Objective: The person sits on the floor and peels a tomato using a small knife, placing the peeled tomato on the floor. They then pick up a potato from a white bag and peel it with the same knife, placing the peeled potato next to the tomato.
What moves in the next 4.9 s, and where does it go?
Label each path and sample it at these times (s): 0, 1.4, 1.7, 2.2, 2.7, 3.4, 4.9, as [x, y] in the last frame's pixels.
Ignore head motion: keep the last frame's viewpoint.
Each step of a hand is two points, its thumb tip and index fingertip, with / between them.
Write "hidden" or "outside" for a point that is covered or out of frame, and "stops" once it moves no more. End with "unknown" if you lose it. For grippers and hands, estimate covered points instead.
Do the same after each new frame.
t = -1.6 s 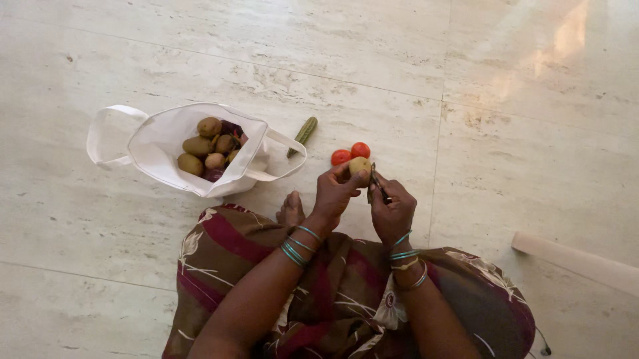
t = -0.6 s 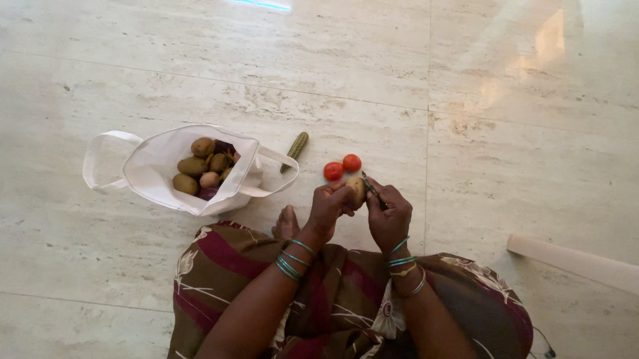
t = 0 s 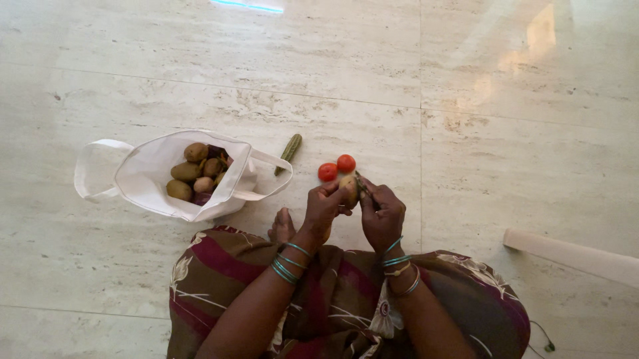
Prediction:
left hand: [347, 186]/[355, 185] [362, 197]/[358, 186] [350, 185]/[350, 175] [346, 189]/[352, 174] [356, 192]/[353, 175] [347, 186]/[351, 174] [352, 193]/[351, 175]

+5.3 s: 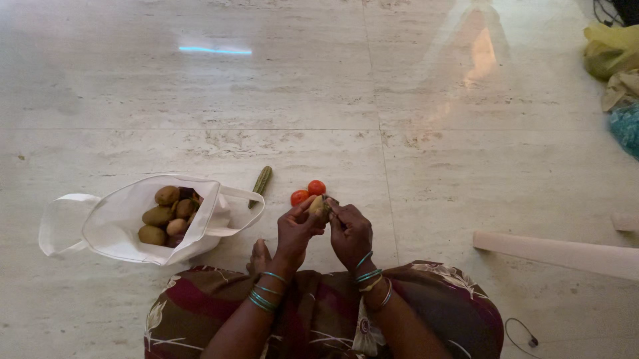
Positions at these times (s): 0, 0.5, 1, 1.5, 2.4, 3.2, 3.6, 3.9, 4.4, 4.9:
small green checked cloth: [327, 204] [331, 205] [330, 205] [330, 206] [333, 215] [340, 202] [333, 205] [332, 201] [328, 199] [340, 200]

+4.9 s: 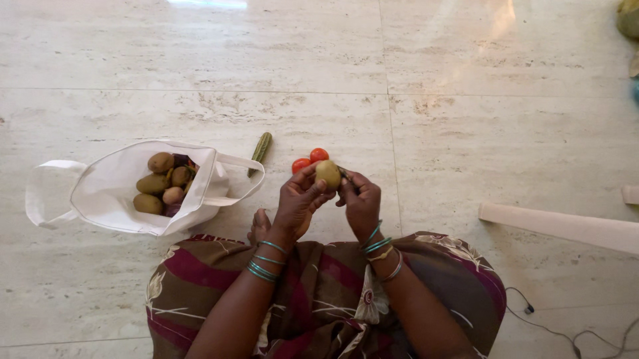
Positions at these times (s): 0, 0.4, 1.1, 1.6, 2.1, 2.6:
yellow-brown potato: [327, 175] [321, 174] [327, 178] [329, 146] [364, 156] [367, 155]
small green checked cloth: [342, 175] [333, 176] [336, 173] [386, 161] [390, 164] [388, 166]
left hand: [323, 181]/[323, 164] [321, 180]/[322, 164] [324, 184]/[325, 167] [332, 151]/[323, 132] [364, 162]/[364, 143] [310, 152]/[310, 136]
right hand: [343, 178]/[336, 169] [334, 187]/[333, 171] [341, 180]/[338, 168] [397, 162]/[392, 158] stops

